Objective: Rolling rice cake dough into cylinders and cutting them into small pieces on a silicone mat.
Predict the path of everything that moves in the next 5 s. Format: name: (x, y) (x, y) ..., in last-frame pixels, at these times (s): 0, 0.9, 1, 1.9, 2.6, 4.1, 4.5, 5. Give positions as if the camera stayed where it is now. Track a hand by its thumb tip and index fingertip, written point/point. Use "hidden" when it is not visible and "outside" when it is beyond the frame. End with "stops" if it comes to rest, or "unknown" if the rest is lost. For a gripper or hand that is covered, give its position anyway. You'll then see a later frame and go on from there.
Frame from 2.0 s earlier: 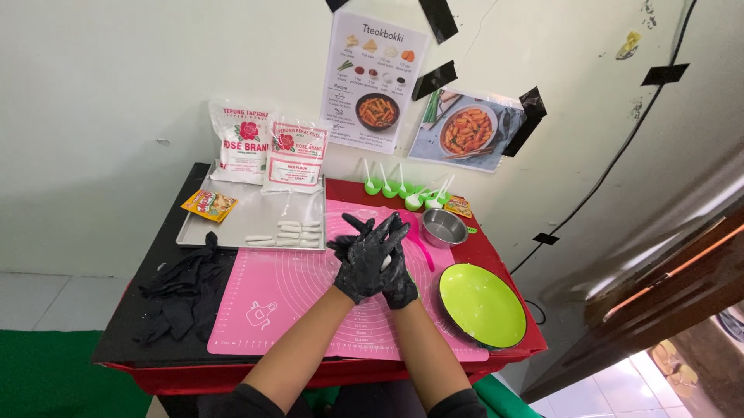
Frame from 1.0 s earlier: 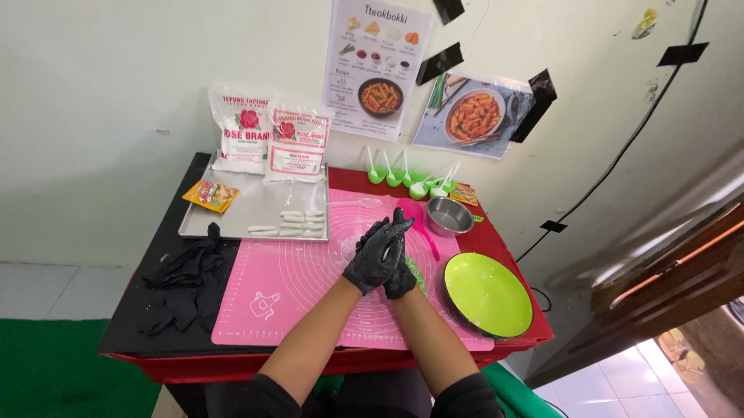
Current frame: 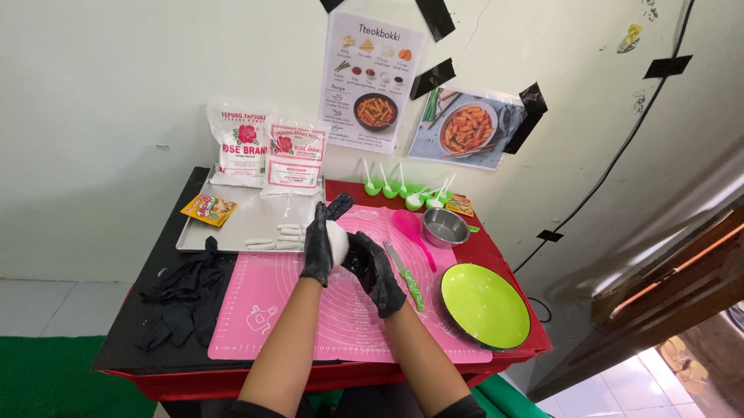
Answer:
white dough lump: (336, 242) (315, 230) (313, 227) (326, 236) hidden (327, 238) (330, 229) (340, 228)
left hand: (329, 193)/(342, 192) (300, 204)/(333, 200) (299, 200)/(327, 209) (302, 207)/(335, 208) (371, 231)/(351, 200) (325, 213)/(333, 213) (309, 205)/(334, 206) (342, 203)/(342, 199)
right hand: (359, 233)/(348, 233) (328, 262)/(326, 242) (323, 265)/(319, 246) (381, 229)/(385, 210) (384, 227)/(368, 233) (405, 224)/(354, 221) (366, 229)/(351, 232) (348, 242)/(343, 243)

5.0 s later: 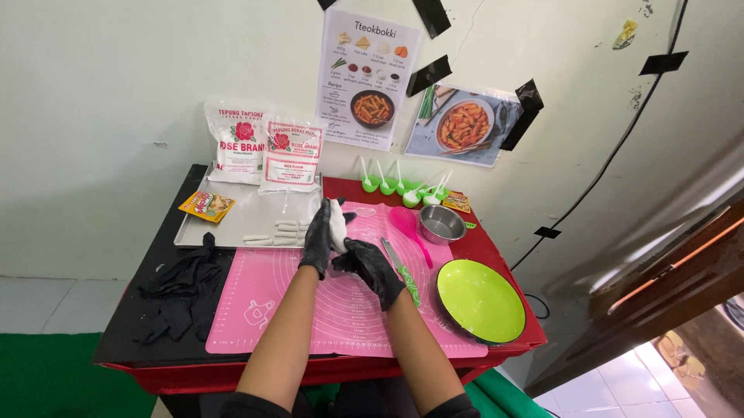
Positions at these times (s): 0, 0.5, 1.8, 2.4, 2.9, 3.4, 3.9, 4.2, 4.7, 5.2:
white dough lump: (337, 226) (316, 233) (364, 242) (363, 253) (352, 251) stops
green-handled knife: (401, 269) (401, 269) (396, 263) (395, 265) (378, 272) (377, 270) stops
left hand: (338, 202)/(339, 197) (285, 204)/(319, 208) (362, 233)/(357, 224) (360, 224)/(354, 231) (334, 214)/(338, 217) (330, 212)/(336, 216) (327, 212)/(333, 207) stops
right hand: (345, 241)/(341, 242) (333, 247)/(329, 251) (401, 247)/(404, 245) (399, 276)/(406, 266) (378, 279)/(383, 271) (376, 280)/(382, 274) stops

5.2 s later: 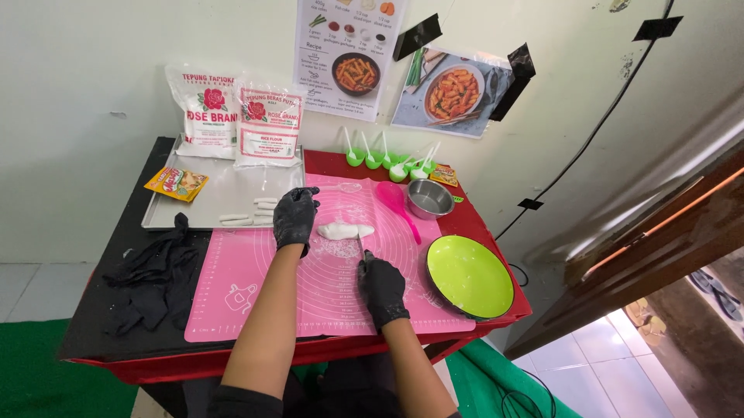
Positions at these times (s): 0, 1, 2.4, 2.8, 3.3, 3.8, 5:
green-handled knife: (362, 251) (377, 252) (386, 252) (370, 247) (350, 252) (348, 254) (344, 252)
left hand: (310, 195)/(318, 190) (313, 196)/(320, 195) (338, 195)/(330, 200) (317, 196)/(314, 183) (306, 189)/(315, 189) (306, 192)/(314, 186) (314, 198)/(314, 187)
right hand: (362, 262)/(367, 254) (378, 255)/(380, 250) (383, 257)/(387, 249) (369, 260)/(375, 245) (349, 269)/(356, 249) (346, 270)/(352, 253) (344, 270)/(347, 257)

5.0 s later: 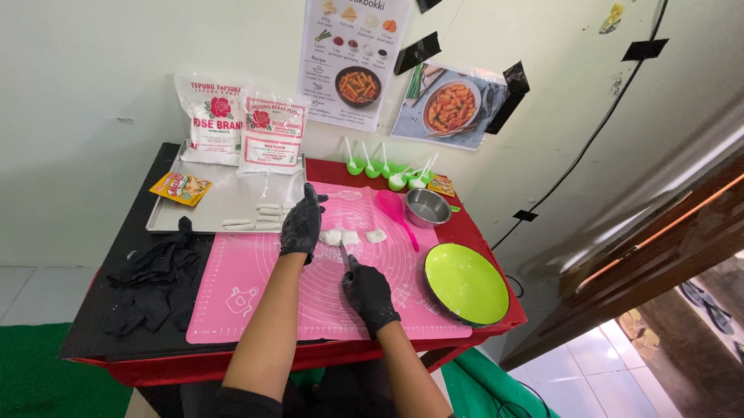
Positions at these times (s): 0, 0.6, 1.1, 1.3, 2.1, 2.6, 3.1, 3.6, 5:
green-handled knife: (345, 258) (347, 262) (347, 256) (340, 261) (332, 258) (329, 257) (364, 243) (365, 245) (427, 248)
left hand: (318, 204)/(318, 194) (343, 219)/(340, 219) (320, 192)/(313, 205) (317, 204)/(310, 220) (320, 204)/(311, 223) (314, 204)/(308, 218) (343, 201)/(341, 210) (349, 212)/(346, 219) (381, 226)/(380, 226)
right hand: (345, 275)/(348, 263) (349, 277)/(351, 258) (346, 277)/(351, 257) (343, 280)/(345, 258) (332, 281)/(338, 260) (334, 273)/(333, 259) (369, 256)/(370, 241) (369, 255)/(372, 239) (430, 265)/(435, 246)

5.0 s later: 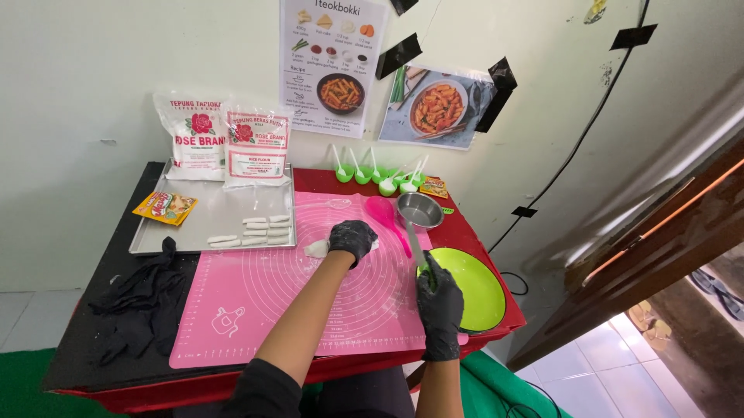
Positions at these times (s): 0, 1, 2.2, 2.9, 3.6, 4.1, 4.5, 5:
white dough lump: (316, 248) (322, 251) (321, 239) (328, 230) (335, 220) stops
green-handled knife: (418, 255) (437, 281) (410, 291) (395, 296) stops
small white dough piece: (373, 245) (366, 247) (366, 247) (366, 247) (367, 246) (376, 238) (375, 244) (357, 239)
small white dough piece: (338, 250) (338, 250) (338, 250) (338, 250) (343, 250) (341, 244) (334, 234) (328, 224)
lime green plate: (464, 289) (467, 274) stops
left hand: (372, 235)/(371, 235) (323, 232)/(318, 240) (327, 242)/(322, 210) (348, 222)/(343, 198) (350, 260)/(337, 244) (351, 251)/(337, 247) (348, 239)/(335, 232) (331, 225)/(322, 208)
right hand: (421, 273)/(426, 253) (446, 295)/(452, 286) (411, 303)/(429, 285) (366, 246)/(357, 228) (360, 258)/(364, 243) (367, 246)/(370, 239) (364, 253)/(367, 247) (348, 248)/(350, 238)

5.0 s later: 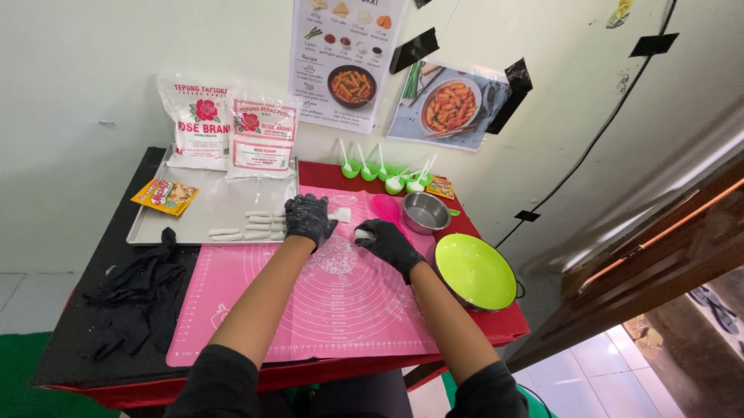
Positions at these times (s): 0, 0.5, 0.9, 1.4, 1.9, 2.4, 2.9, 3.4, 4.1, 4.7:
small white dough piece: (363, 235) (350, 246) (351, 249) (354, 265) hidden hidden hidden (336, 267) hidden hidden
left hand: (335, 218)/(327, 201) (333, 217)/(325, 196) (306, 214)/(298, 195) (299, 213)/(292, 193) (297, 213)/(291, 193) (294, 210)/(284, 205) (292, 208)/(282, 211) (290, 206)/(281, 212) (289, 207)/(282, 210) (258, 193)/(255, 202)
right hand: (353, 243)/(355, 232) (345, 252)/(341, 242) (348, 262)/(346, 251) (357, 254)/(355, 255) (332, 265)/(348, 257) (325, 238)/(329, 256) (316, 250)/(330, 266) (329, 238)/(323, 246) (309, 274)/(307, 243) (307, 270)/(313, 237)

